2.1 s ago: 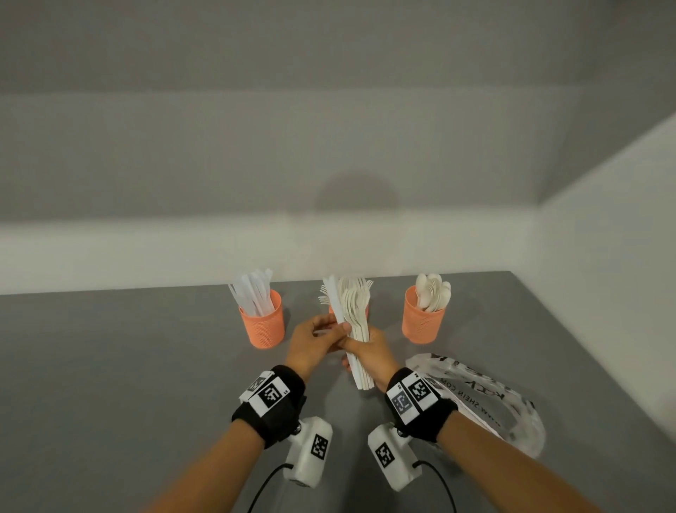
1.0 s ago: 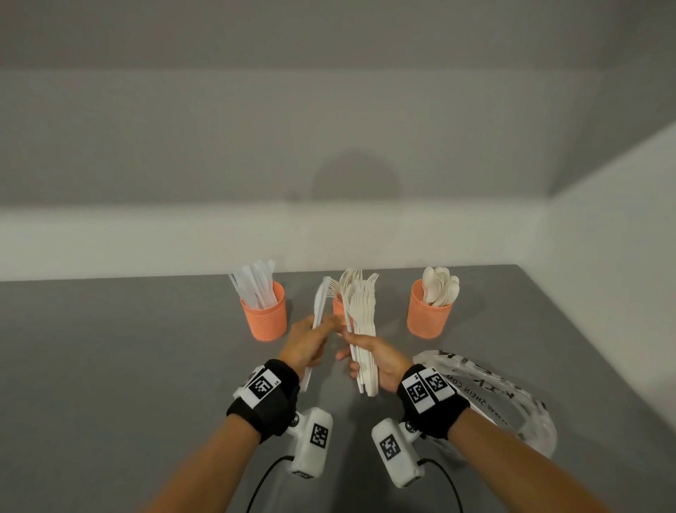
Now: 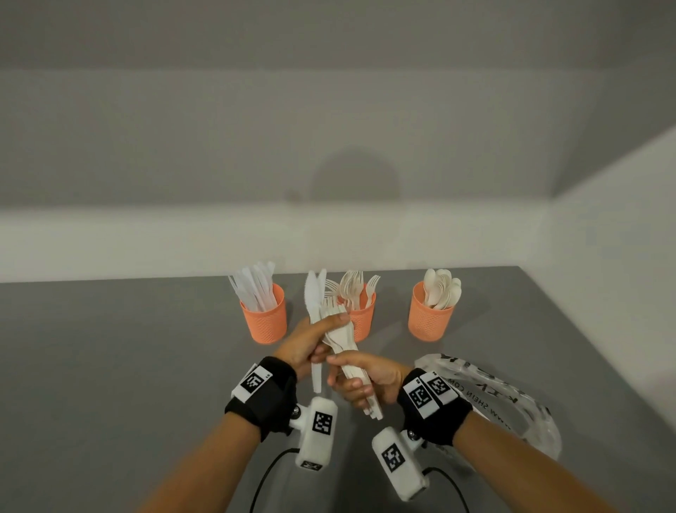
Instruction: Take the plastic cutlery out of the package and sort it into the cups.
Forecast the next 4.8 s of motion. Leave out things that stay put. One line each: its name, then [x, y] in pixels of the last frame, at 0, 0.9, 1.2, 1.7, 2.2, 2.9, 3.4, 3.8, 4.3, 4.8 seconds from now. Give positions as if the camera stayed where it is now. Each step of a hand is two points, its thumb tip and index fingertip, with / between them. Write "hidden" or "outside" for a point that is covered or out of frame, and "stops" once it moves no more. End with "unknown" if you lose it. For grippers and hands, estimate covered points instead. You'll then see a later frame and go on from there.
bunch of white cutlery, mostly forks: [350, 358] [355, 348] [360, 348] [366, 337] [384, 340] [390, 331] [391, 320] [392, 314] [401, 347] [403, 347]
few white plastic knives: [316, 326] [309, 287] [306, 284] [326, 334] [254, 277] [257, 282] hidden hidden hidden hidden
left hand: [354, 317]/[349, 333] [329, 292]/[331, 293] [320, 289]/[328, 293] [346, 320]/[346, 334] [265, 255]/[268, 282] [275, 262]/[267, 248] [307, 254]/[285, 231] [396, 301]/[381, 319] [397, 327]/[392, 336] [409, 325]/[400, 337]
right hand: [325, 357]/[327, 381] [336, 333]/[322, 350] [347, 327]/[334, 343] [349, 322]/[344, 343] [365, 325]/[362, 337] [376, 322]/[372, 332] [383, 322]/[381, 330] [380, 323]/[387, 318] [400, 343]/[391, 343] [404, 336]/[399, 334]

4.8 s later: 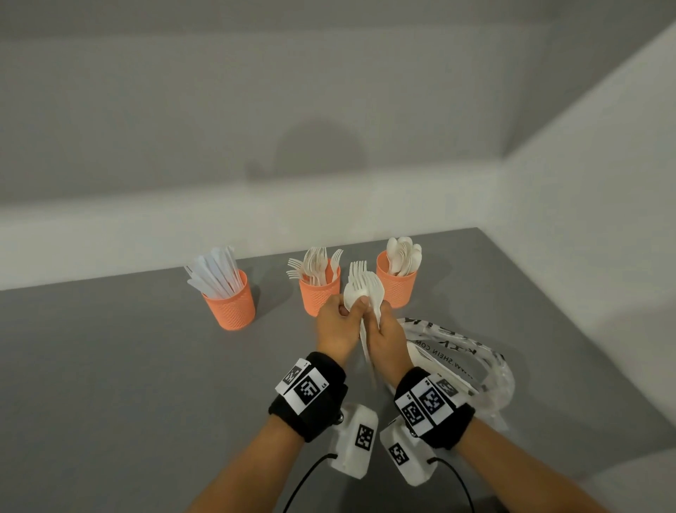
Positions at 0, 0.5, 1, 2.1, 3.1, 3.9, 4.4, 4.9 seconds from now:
clear printed plastic bag: [459, 365] [459, 365] [459, 365] [459, 365] [441, 372] stops
bunch of white cutlery, mostly forks: [367, 315] [362, 323] [374, 323] [342, 319] [319, 230] [337, 265] [331, 259] hidden
left hand: [370, 293]/[363, 306] [341, 300]/[358, 310] [303, 289]/[328, 297] [365, 295]/[371, 303] [333, 226]/[330, 219] [339, 249]/[342, 235] [333, 261]/[325, 267] [323, 264]/[320, 243]
right hand: [367, 304]/[362, 304] [364, 310]/[353, 305] [368, 310]/[359, 314] [355, 323]/[357, 283] [480, 365]/[464, 358] [487, 361]/[472, 354] [481, 357]/[473, 352] [480, 358]/[471, 351]

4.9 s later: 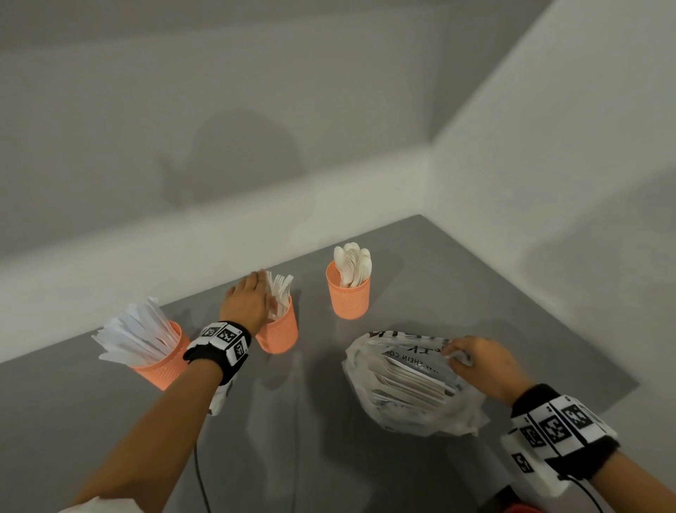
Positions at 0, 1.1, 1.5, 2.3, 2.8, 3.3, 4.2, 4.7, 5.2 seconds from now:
clear printed plastic bag: [412, 383] [415, 388] [412, 390] [412, 387] [428, 381] stops
bunch of mixed white cutlery with spoons: hidden [386, 374] [388, 377] [418, 344] [361, 323] [306, 356] [274, 381] [276, 379] [293, 367]
left hand: [267, 293]/[259, 269] [354, 378]/[366, 343] [351, 379]/[360, 344] [363, 359]/[359, 333] [311, 363]/[352, 372] [306, 367]/[308, 382] [235, 324]/[233, 322] [231, 325]/[231, 334] [213, 336]/[231, 338]
right hand: [448, 358]/[438, 352] [390, 407]/[395, 382] [399, 398]/[397, 383] [398, 357]/[403, 354] [331, 322]/[342, 319] [288, 369]/[284, 374] [248, 388]/[264, 403] [257, 373]/[264, 391] [272, 361]/[277, 380]

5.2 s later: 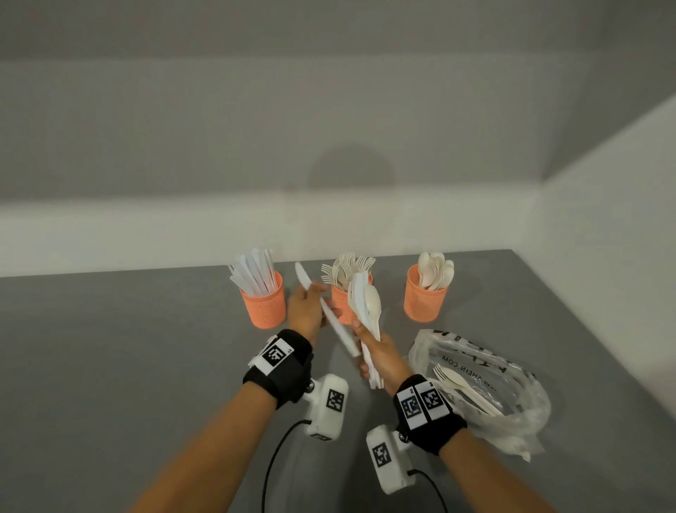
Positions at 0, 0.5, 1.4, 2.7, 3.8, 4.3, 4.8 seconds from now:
bunch of mixed white cutlery with spoons: [369, 330] [368, 325] [369, 326] [374, 331] [373, 317] [381, 316] [374, 311]
few white plastic knives: [325, 308] [335, 305] [339, 316] [332, 317] [245, 251] [260, 262] hidden
left hand: [317, 284]/[329, 290] [358, 306]/[360, 315] [354, 300]/[360, 318] [361, 303]/[358, 312] [250, 223]/[253, 250] [275, 250]/[267, 239] [288, 259]/[270, 238]
right hand: [353, 319]/[353, 336] [363, 312]/[351, 330] [366, 310]/[352, 319] [358, 324]/[342, 328] [363, 300]/[357, 320] [372, 303]/[362, 318] [369, 293]/[356, 311]

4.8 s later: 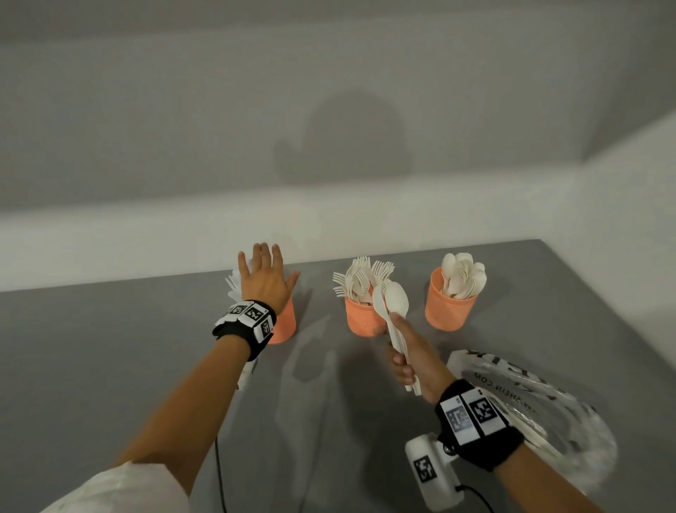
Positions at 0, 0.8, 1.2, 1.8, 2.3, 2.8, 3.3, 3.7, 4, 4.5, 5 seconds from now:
bunch of mixed white cutlery with spoons: [399, 335] [424, 379] [443, 387] [444, 393] [464, 382] [453, 380] [521, 337] [514, 245] [498, 244] [475, 262] [482, 266]
few white plastic forks: hidden hidden [343, 324] [379, 345] [351, 340] [385, 321] [371, 316] [363, 250] [372, 259] [373, 269] [383, 277]
left hand: [295, 269]/[273, 245] [384, 326]/[389, 343] [349, 301]/[360, 306] [396, 323]/[400, 328] [356, 319]/[358, 316] [405, 315]/[404, 311] [387, 289]/[388, 314] [366, 220]/[387, 252] [379, 232]/[397, 261] [394, 263]/[373, 251] [388, 264]/[384, 249]
right hand: [393, 313]/[378, 335] [391, 332]/[381, 356] [413, 336]/[389, 346] [404, 333]/[389, 365] [421, 332]/[402, 333] [404, 339]/[408, 322] [468, 303]/[477, 289] [463, 241]/[478, 231] [460, 248]/[467, 236] [447, 267]/[441, 261] [426, 271]/[426, 263]

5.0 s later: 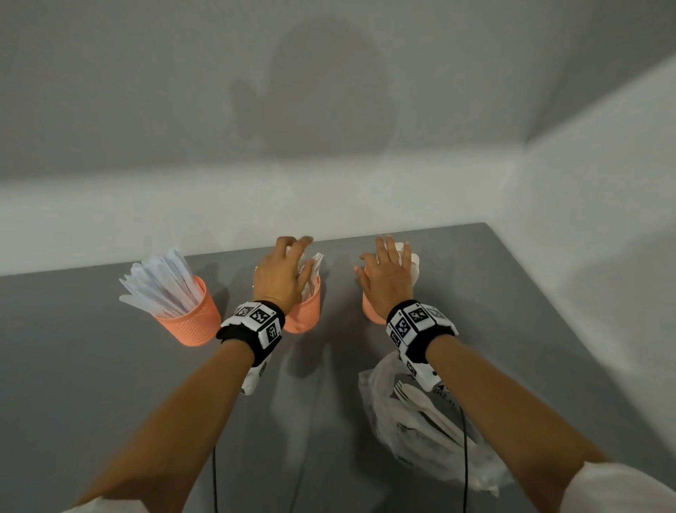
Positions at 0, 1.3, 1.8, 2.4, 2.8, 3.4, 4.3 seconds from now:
clear printed plastic bag: [431, 424] [431, 424] [429, 450] [443, 441] [442, 443] [438, 446] [445, 452]
bunch of white spoons and forks: [429, 418] [429, 418] [429, 418] [412, 408] [407, 407] [416, 404] [469, 342]
left hand: [314, 259]/[311, 241] [337, 264]/[306, 228] [391, 360]/[397, 363] [392, 415]/[394, 377] [386, 419]/[391, 375] [389, 412]/[380, 369] [372, 349]/[381, 354]
right hand: [359, 264]/[362, 255] [364, 258]/[386, 229] [407, 384]/[414, 398] [426, 414]/[428, 397] [415, 421]/[417, 399] [412, 405]/[418, 400] [436, 323]/[444, 332]

